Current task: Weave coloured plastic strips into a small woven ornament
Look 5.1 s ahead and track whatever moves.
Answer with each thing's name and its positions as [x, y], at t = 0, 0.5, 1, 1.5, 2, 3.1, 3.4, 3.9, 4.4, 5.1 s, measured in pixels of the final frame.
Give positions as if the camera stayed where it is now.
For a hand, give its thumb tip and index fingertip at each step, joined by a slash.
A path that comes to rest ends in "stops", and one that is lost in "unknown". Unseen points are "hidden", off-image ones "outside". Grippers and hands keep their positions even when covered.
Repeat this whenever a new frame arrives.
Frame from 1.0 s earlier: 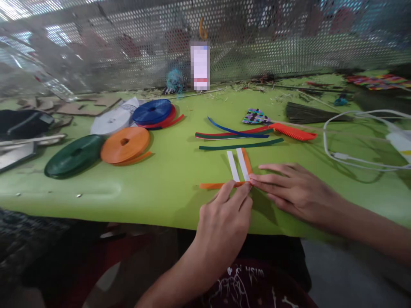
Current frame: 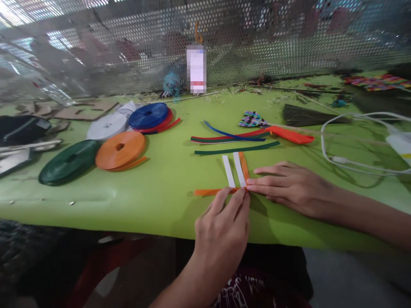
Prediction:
folded white plastic strip: [240, 175] [238, 172] [242, 175] [243, 177] [242, 177] [237, 179] [237, 180] [240, 185] stops
left hand: [243, 206]/[251, 191] [244, 205]/[251, 191] [244, 205]/[252, 191] [242, 203]/[251, 186] [242, 203]/[251, 188] [246, 213]/[249, 188] [245, 216]/[251, 193] [204, 203]/[214, 188] [214, 186]/[222, 189] [228, 183]/[227, 156]
right hand: [270, 193]/[246, 187] [269, 192]/[245, 189] [266, 196]/[245, 187] [270, 192]/[248, 185] [289, 188]/[246, 186] [267, 194]/[245, 190] [261, 198]/[246, 194] [263, 196]/[235, 196] [266, 192]/[235, 197] [269, 194]/[235, 197]

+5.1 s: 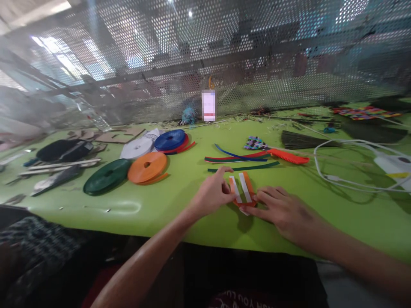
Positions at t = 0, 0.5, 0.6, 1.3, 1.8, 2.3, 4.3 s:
orange plastic strip: [248, 204] [247, 209] [247, 210] [243, 213] [255, 219] [260, 204] [260, 233]
folded white plastic strip: [247, 193] [243, 202] stops
left hand: [235, 196]/[234, 173] [237, 207]/[229, 179] [239, 216]/[238, 196] [235, 243]/[242, 250] [230, 253]/[234, 257] [211, 227]/[217, 210] [257, 249]/[256, 245]
right hand: [271, 206]/[242, 208] [269, 205]/[252, 202] [267, 205]/[257, 202] [242, 198]/[245, 201] [262, 197]/[268, 209] [254, 202]/[260, 214] [250, 217]/[258, 239]

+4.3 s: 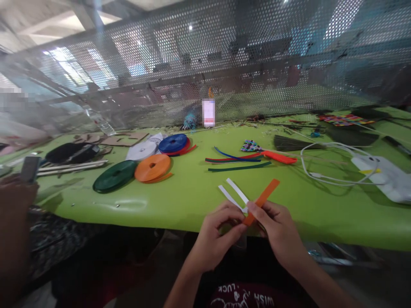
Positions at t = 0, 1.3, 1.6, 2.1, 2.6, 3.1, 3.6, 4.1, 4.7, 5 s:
orange plastic strip: [252, 216] [254, 216] [251, 204] [244, 199] [235, 198] [243, 199] [246, 198] stops
folded white plastic strip: [243, 197] [243, 197] [243, 197] [243, 197] [243, 197] [240, 192] [246, 189] stops
left hand: [249, 227]/[249, 226] [241, 227]/[234, 232] [237, 210]/[224, 222] [230, 207]/[218, 218] [223, 222]/[231, 223] [242, 204]/[244, 203] [247, 201]/[249, 202] [247, 205]/[249, 202] [246, 211]/[249, 200] [247, 212]/[249, 201]
right hand: [244, 203]/[251, 223] [254, 202]/[267, 222] [257, 187]/[268, 199] [250, 189]/[262, 201] [269, 171]/[269, 162] [251, 201]/[244, 203] [253, 200]/[247, 201] [255, 200]/[253, 207] [261, 212]/[249, 202] [261, 214]/[251, 202]

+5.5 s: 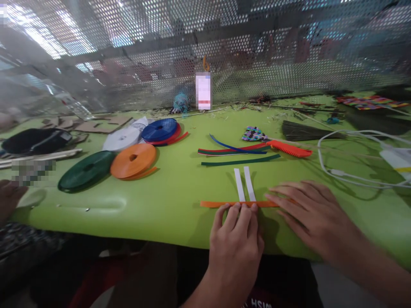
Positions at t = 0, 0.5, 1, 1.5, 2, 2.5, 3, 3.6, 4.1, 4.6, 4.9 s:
orange plastic strip: [256, 204] [255, 205] [252, 203] [251, 203] [250, 203] [251, 204] [250, 204] [250, 204] [248, 205] stops
right hand: [281, 209]/[267, 200] [290, 201]/[277, 205] [271, 188]/[264, 198] [284, 196]/[271, 205] [273, 231]/[270, 209] [283, 223]/[268, 205] [281, 212]/[269, 203] [287, 203]/[274, 205] [258, 200]/[255, 205] [258, 197]/[255, 207] [259, 196]/[258, 208]

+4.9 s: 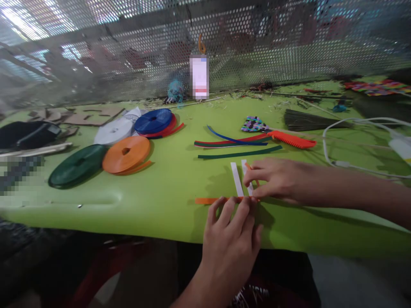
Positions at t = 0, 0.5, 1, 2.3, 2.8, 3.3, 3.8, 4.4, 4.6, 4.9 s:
right hand: [259, 190]/[258, 203] [257, 190]/[237, 193] [253, 194]/[246, 194] [282, 206]/[253, 197] [290, 202]/[255, 196] [293, 204]/[255, 195] [296, 206]/[254, 195] stops

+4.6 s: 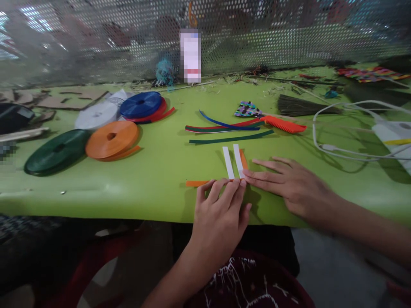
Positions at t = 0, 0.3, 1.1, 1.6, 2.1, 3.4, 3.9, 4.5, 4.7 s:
left hand: [245, 199]/[247, 180] [246, 199]/[247, 180] [246, 199]/[247, 181] [246, 200]/[246, 182] [246, 200]/[247, 180] [245, 196]/[246, 193] [243, 197]/[248, 187] [246, 197]/[246, 194] [246, 197]/[245, 194]
right hand: [285, 188]/[243, 178] [283, 188]/[244, 178] [269, 192]/[246, 182] [275, 188]/[246, 183] [274, 187]/[247, 182] [263, 187]/[246, 187] [268, 184]/[250, 185] [250, 182]/[255, 175] [243, 188]/[252, 173]

